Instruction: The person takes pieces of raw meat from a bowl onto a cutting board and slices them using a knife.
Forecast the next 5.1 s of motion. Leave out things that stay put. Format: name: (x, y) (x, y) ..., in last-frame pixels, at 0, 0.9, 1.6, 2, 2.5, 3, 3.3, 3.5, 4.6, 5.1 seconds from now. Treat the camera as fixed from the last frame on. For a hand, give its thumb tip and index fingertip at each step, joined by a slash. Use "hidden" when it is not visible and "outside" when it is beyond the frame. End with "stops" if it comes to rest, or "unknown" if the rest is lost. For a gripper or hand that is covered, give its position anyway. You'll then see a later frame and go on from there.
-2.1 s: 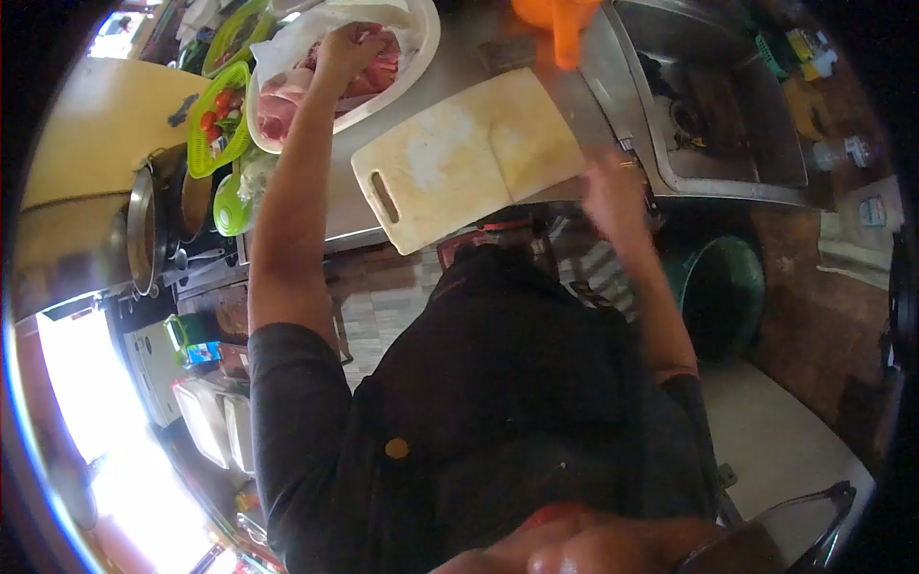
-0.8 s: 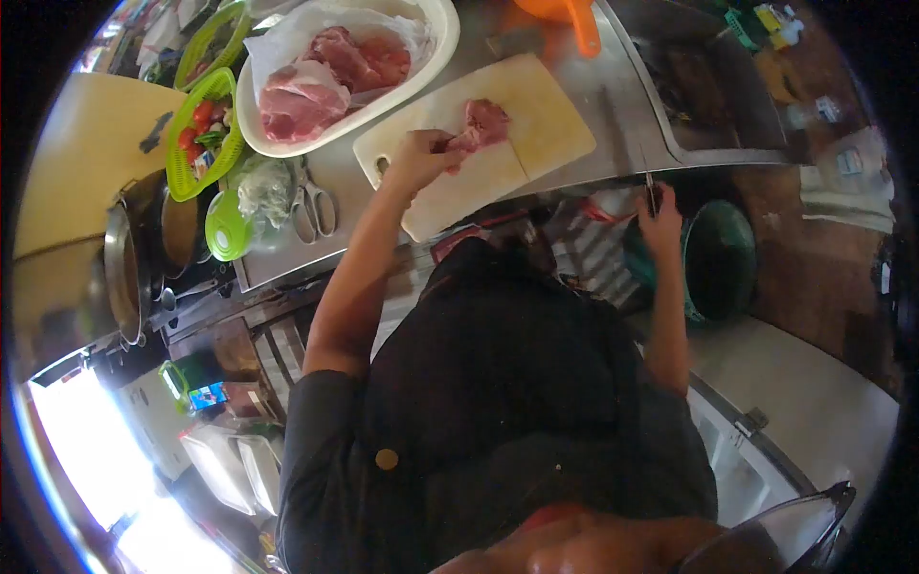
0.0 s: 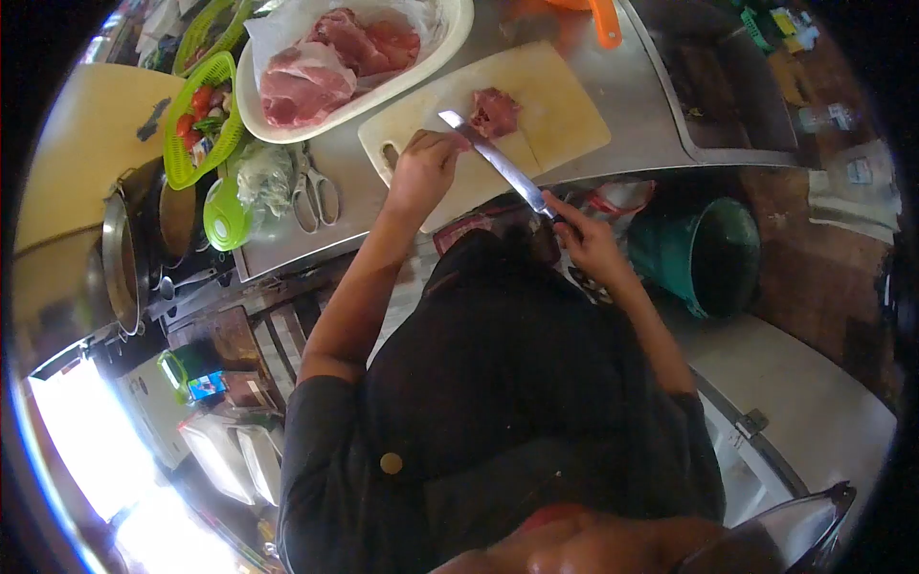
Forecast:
long knife with black handle: (514, 177) (503, 184) (505, 191) (514, 195) (517, 197) (509, 197) (495, 196) (496, 202) (528, 187) (524, 184)
left hand: (455, 148)/(462, 147) (454, 147)/(456, 145) (449, 142)/(450, 136) (440, 151)/(434, 146) (444, 156)/(436, 152) (441, 150)/(430, 148) (431, 143)/(423, 141) (405, 129)/(403, 122) (441, 156)/(436, 159) (429, 154)/(428, 152)
right hand: (559, 229)/(548, 195) (544, 233)/(535, 203) (552, 242)/(539, 212) (555, 239)/(543, 208) (563, 238)/(550, 207) (546, 235)/(532, 208) (532, 228)/(517, 202) (553, 243)/(536, 216) (588, 247)/(561, 208) (587, 249)/(559, 208)

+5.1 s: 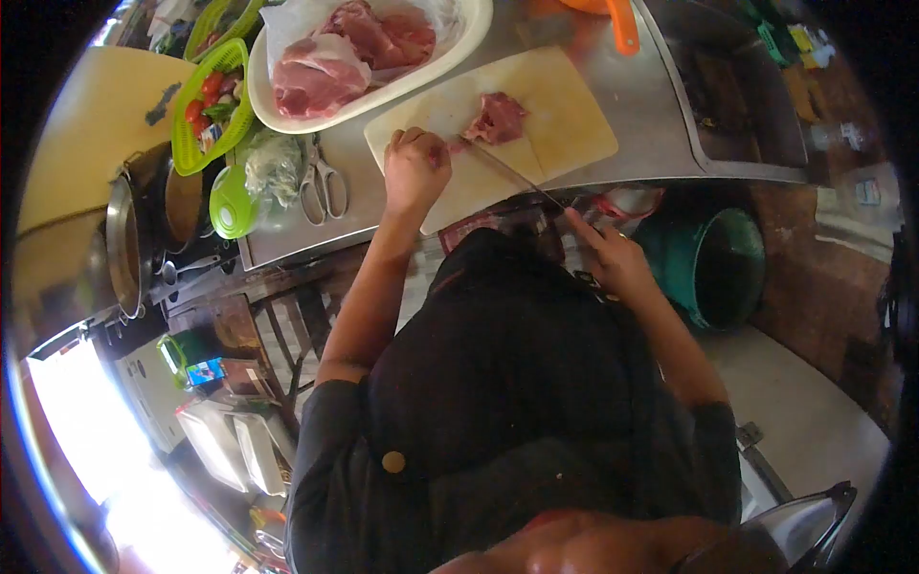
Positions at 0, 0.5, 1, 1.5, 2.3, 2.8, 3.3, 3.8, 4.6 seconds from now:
long knife with black handle: (534, 187) (530, 186) (517, 185) (514, 192) (532, 174) (527, 176) (565, 165) (573, 158) (573, 157)
left hand: (440, 151)/(439, 149) (457, 145)/(456, 141) (457, 145)/(447, 141) (451, 144)/(446, 137) (433, 144)/(424, 142) (416, 87)/(404, 89) (441, 4)/outside outside (409, 29)/(420, 20)
right hand: (593, 254)/(569, 213) (587, 252)/(569, 210) (564, 237)/(554, 210) (550, 234)/(539, 207) (587, 231)/(572, 198) (578, 236)/(569, 199) (607, 235)/(604, 199) (615, 230)/(613, 195) (613, 234)/(612, 201)

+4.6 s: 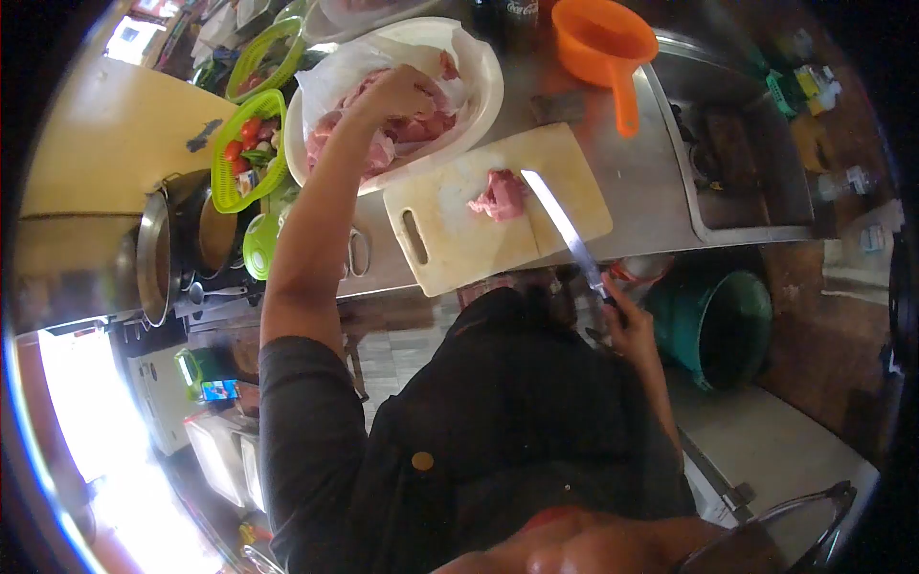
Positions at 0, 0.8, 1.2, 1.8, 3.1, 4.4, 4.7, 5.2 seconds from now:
long knife with black handle: (572, 237) (534, 265) (529, 268) (501, 240) (525, 276) (480, 245) (501, 264) (555, 291)
thin slice of raw meat: (427, 103) (475, 235) (478, 235) (481, 232) (465, 237) (457, 235) stops
left hand: (428, 111)/(439, 100) (476, 238)/(481, 233) (474, 244)/(479, 239) (476, 243)/(484, 240) (466, 232)/(460, 223) (457, 233)/(447, 230) (458, 232)/(445, 228) (442, 239)/(428, 226)
right hand: (605, 310)/(605, 280) (575, 315)/(568, 284) (571, 320)/(563, 288) (544, 287)/(533, 258) (592, 333)/(565, 306) (522, 287)/(506, 254) (549, 310)/(534, 278) (611, 340)/(596, 306)

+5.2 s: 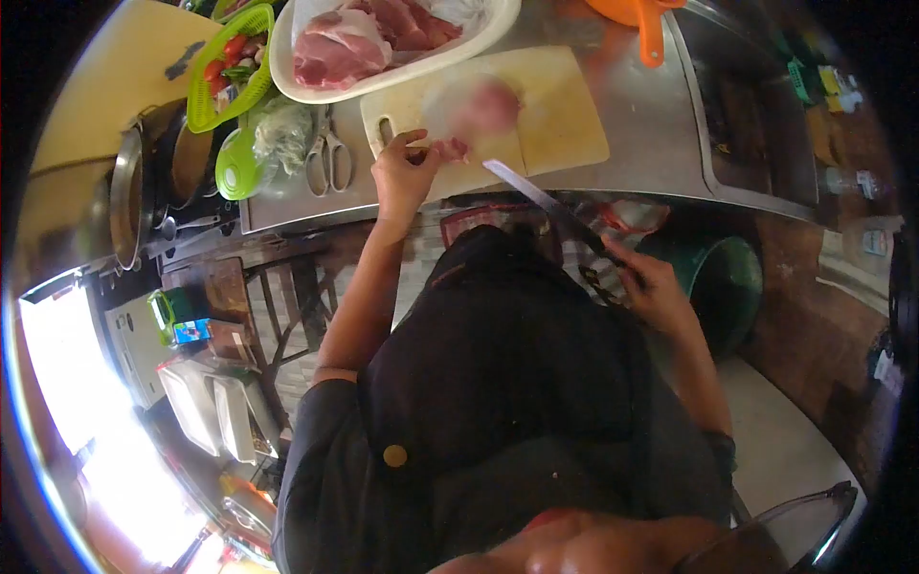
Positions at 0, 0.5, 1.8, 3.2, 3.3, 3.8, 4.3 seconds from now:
long knife with black handle: (561, 214) (519, 191) (585, 170) (595, 177) (598, 173) (603, 166) (574, 172)
red chunk of raw meat: (491, 108) (491, 108) (496, 105) (533, 117) (533, 112) (563, 109) (570, 108)
thin slice of raw meat: (448, 149) (426, 126) hidden hidden hidden hidden hidden
left hand: (438, 149)/(423, 135) (424, 126)/(425, 114) (479, 112)/(481, 93) (529, 111)/(536, 92) (532, 103)/(538, 83) (533, 114)/(535, 88) (498, 146)/(491, 137)
right hand: (619, 275)/(606, 235) (574, 246)/(561, 209) (614, 250)/(619, 214) (615, 258)/(621, 223) (617, 255)/(624, 221) (616, 251)/(627, 217) (595, 240)/(597, 202)

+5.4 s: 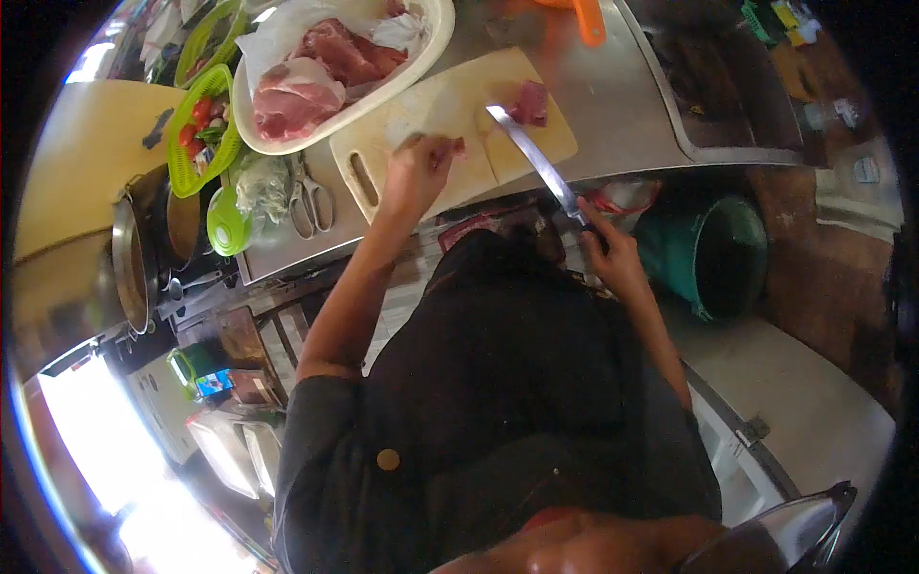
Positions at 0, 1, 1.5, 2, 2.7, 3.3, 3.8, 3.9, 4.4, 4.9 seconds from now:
long knife with black handle: (546, 171) (478, 182) (483, 195) (489, 202) (492, 195) (497, 187) (516, 177) (516, 178) (516, 180) (499, 197)
small fatty strip of raw meat: (452, 148) (445, 149) (442, 154) (440, 154) (428, 168) (419, 155) stops
left hand: (453, 148)/(451, 144) (437, 168)/(442, 168) (438, 164)/(437, 162) (435, 164)/(433, 160) (408, 175)/(413, 160) (390, 59)/(386, 55) (433, 151)/(433, 133) (433, 161)/(430, 147) (423, 161)/(414, 158) (425, 160)/(431, 157)
right hand: (587, 236)/(582, 201) (519, 224)/(506, 191) (530, 245)/(516, 216) (535, 253)/(522, 224) (552, 236)/(532, 203) (561, 228)/(542, 197) (573, 232)/(560, 197) (574, 233)/(561, 199) (569, 245)/(560, 210) (545, 248)/(536, 216)

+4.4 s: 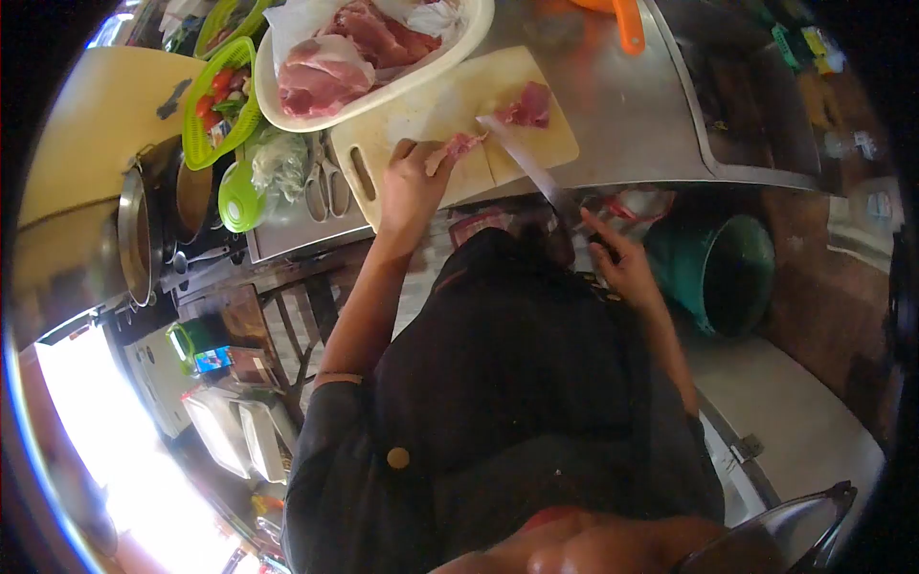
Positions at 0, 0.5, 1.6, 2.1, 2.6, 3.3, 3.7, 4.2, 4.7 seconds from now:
long knife with black handle: (543, 179) (524, 194) (518, 176) (506, 178) (492, 176) (480, 171) (509, 202) (542, 170) (603, 161)
left hand: (452, 151)/(442, 147) (453, 150)/(459, 148) (453, 149)/(451, 150) (452, 152)/(456, 145) (455, 153)/(456, 144) (456, 149)/(455, 145) (420, 140)/(424, 133) (425, 114)/(421, 110) (516, 85)/(510, 65)
right hand: (591, 249)/(585, 213) (566, 250)/(559, 217) (558, 234)/(552, 197) (555, 238)/(547, 202) (533, 233)/(526, 198) (525, 222)/(514, 192) (564, 251)/(549, 222) (591, 234)/(583, 199) (628, 229)/(631, 195)

